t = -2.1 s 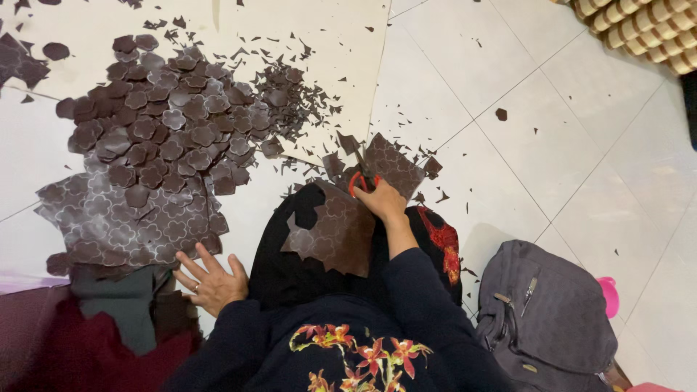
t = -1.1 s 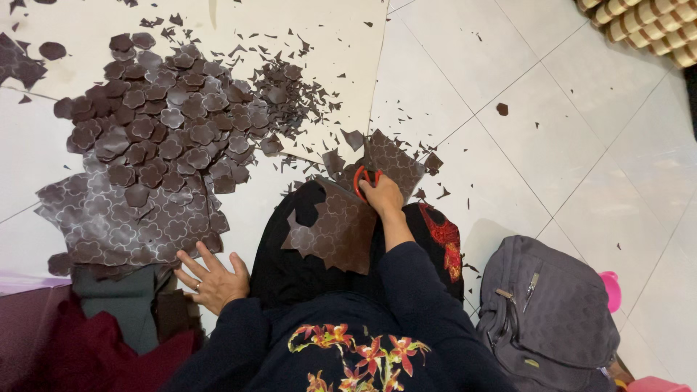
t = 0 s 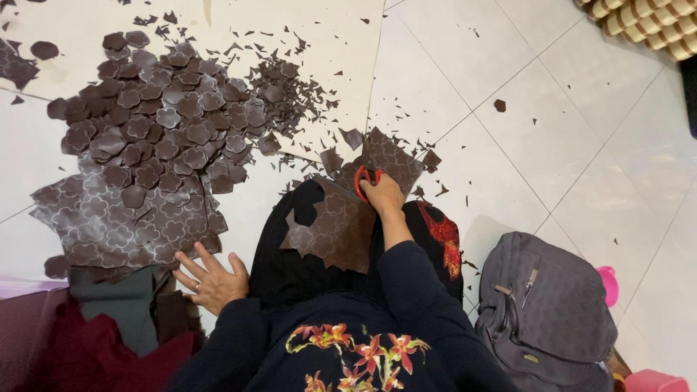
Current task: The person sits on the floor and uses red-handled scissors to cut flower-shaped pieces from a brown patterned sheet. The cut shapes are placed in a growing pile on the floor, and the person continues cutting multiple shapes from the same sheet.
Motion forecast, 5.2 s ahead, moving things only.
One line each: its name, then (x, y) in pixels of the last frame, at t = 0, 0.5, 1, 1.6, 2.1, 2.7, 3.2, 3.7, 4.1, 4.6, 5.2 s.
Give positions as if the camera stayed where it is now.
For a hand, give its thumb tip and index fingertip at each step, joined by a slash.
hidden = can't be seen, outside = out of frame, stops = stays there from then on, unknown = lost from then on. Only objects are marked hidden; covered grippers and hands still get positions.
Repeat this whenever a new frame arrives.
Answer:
red-handled scissors: (366, 173) (369, 172) (367, 170) (365, 170) (371, 166) (361, 167) (367, 169) (359, 161) (359, 162) (365, 153) (380, 211)
small angular brown scrap: (351, 138) (351, 138) (353, 135) (372, 131) (394, 120) (349, 124) stops
right hand: (359, 179)/(375, 181) (360, 188)/(380, 176) (355, 180)/(379, 178) (357, 167)/(365, 184) (352, 164)/(360, 178) (346, 171)/(365, 180) (356, 166)/(376, 176) (351, 167)/(374, 171) (353, 169)/(373, 173) (357, 153)/(359, 166) (357, 212)/(367, 205)

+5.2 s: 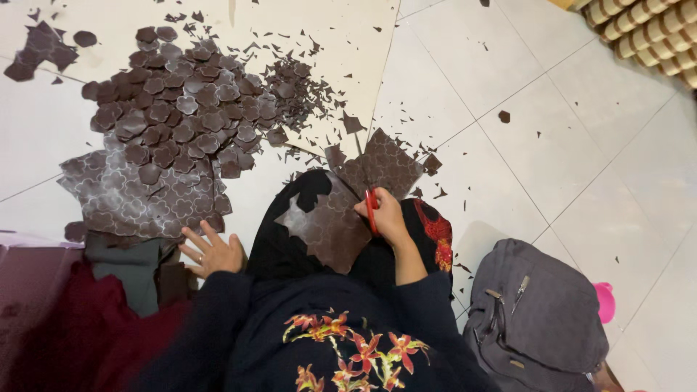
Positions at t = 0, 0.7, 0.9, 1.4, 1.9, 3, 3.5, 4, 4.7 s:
red-handled scissors: (369, 198) (393, 239) (377, 236) (390, 238) (390, 238) (390, 238) (390, 238) (369, 214) (401, 239)
brown flower-patterned sheet: (329, 225) (358, 235) (354, 239) (362, 243) (362, 243) (362, 243) (362, 243) (362, 243) (363, 235)
left hand: (235, 228)/(198, 212) (335, 268)/(331, 238) (351, 282)/(355, 254) outside/(613, 358) outside unknown
right hand: (354, 206)/(364, 200) (382, 240)/(398, 232) (376, 247)/(388, 239) (496, 60)/(518, 44) outside (240, 280)/(266, 243) (275, 332)/(292, 287) (356, 247)/(359, 228) (405, 251)/(406, 246)

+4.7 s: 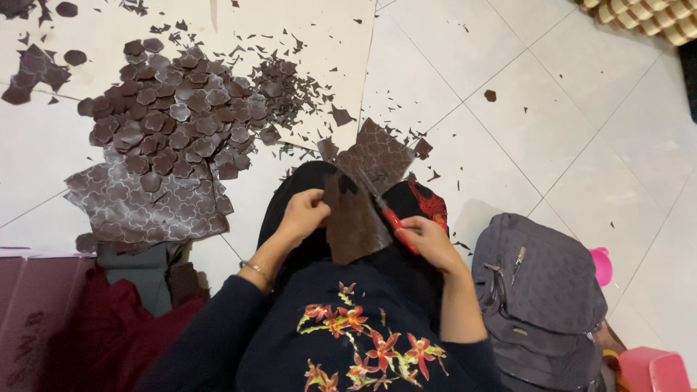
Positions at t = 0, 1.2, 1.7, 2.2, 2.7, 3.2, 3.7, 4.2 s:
red-handled scissors: (392, 221) (421, 204) (418, 208) (421, 208) (419, 211) (420, 212) (449, 213) (409, 258)
brown flower-patterned sheet: (354, 220) (363, 204) (362, 211) (365, 212) (366, 215) (372, 221) (367, 212) (342, 156)
right hand: (397, 233)/(399, 227) (392, 218)/(396, 200) (390, 220)/(391, 199) (395, 222)/(398, 207) (396, 222)/(395, 201) (399, 228)/(386, 206) (415, 217)/(422, 210) (402, 285)/(388, 263)

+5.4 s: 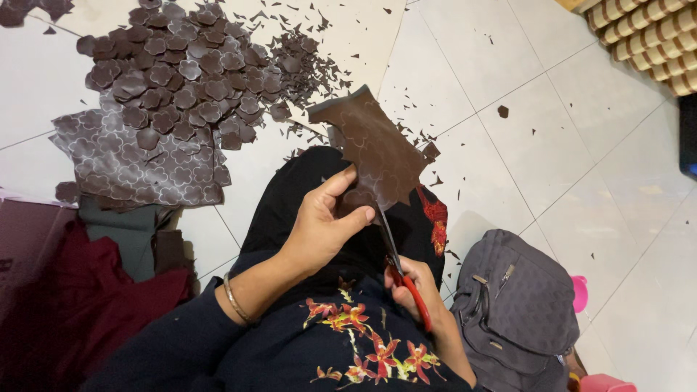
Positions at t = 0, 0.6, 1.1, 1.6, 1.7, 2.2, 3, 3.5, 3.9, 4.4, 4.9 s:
brown flower-patterned sheet: (374, 150) (372, 146) (376, 152) (378, 155) (377, 155) (383, 165) (385, 163) (382, 158) (385, 159) (391, 165) (400, 174)
left hand: (372, 213)/(373, 173) (371, 211)/(373, 176) (376, 216)/(375, 176) (376, 217)/(377, 179) (376, 221)/(378, 183) (380, 226)/(378, 189) (382, 227)/(383, 192) (378, 215)/(384, 188) (378, 215)/(385, 186) (376, 218)/(382, 191) (375, 225)/(386, 203)
right hand: (401, 294)/(391, 285) (405, 291)/(386, 283) (403, 286)/(384, 282) (405, 286)/(380, 283) (406, 286)/(374, 282) (413, 285)/(379, 280) (408, 284)/(383, 281) (406, 285)/(379, 281) (407, 283)/(382, 280) (411, 284)/(388, 278) (420, 288)/(401, 283)

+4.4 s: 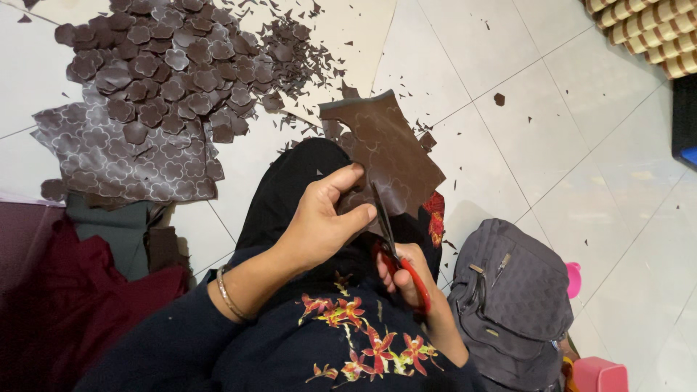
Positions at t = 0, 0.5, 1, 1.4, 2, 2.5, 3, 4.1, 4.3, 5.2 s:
red-handled scissors: (395, 256) (400, 256) (402, 256) (401, 259) (397, 259) (397, 258) (427, 220) (405, 252) stops
brown flower-patterned sheet: (388, 156) (397, 165) (402, 172) (398, 176) (408, 175) (401, 176) (376, 148) stops
small brown flower cutout: hidden hidden hidden hidden hidden (357, 202) (382, 213) (385, 218) stops
left hand: (373, 211)/(379, 183) (372, 218)/(383, 196) (368, 216)/(383, 189) (363, 218)/(382, 195) (364, 217)/(391, 183) (360, 212)/(397, 175) (389, 203)/(384, 192) (382, 212)/(381, 202) stops
right hand: (409, 279)/(386, 273) (418, 282)/(399, 277) (421, 281)/(403, 280) (420, 279)/(405, 283) (410, 279)/(391, 281) (414, 273)/(395, 280) (396, 231)/(393, 222) (419, 279)/(378, 252) (421, 279)/(382, 260) (423, 272)/(384, 257)

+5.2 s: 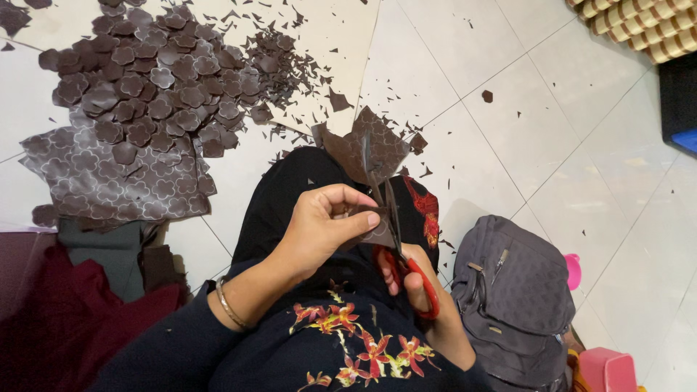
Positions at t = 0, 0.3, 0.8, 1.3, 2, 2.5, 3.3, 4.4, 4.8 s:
red-handled scissors: (400, 256) (401, 249) (421, 214) (431, 205) (433, 193) (380, 232) (386, 238) (396, 232) (395, 240)
small brown flower cutout: (375, 225) (373, 221) (390, 213) (384, 220) (364, 183) (358, 181) (360, 190) (360, 187) (366, 191)
left hand: (374, 217)/(375, 208) (370, 214)/(371, 204) (375, 213)/(373, 204) (365, 205)/(369, 206) (359, 190)/(359, 187) (361, 187)/(357, 186) (367, 196)/(363, 197) (363, 197)/(365, 193) (368, 204)/(366, 209)
right hand: (417, 273)/(380, 259) (412, 272)/(387, 255) (384, 224)/(384, 216) (397, 222)/(396, 212) (413, 212)/(399, 192) (381, 256)/(353, 230) (395, 261)/(367, 247) (404, 263)/(373, 236) (404, 271)/(363, 233)

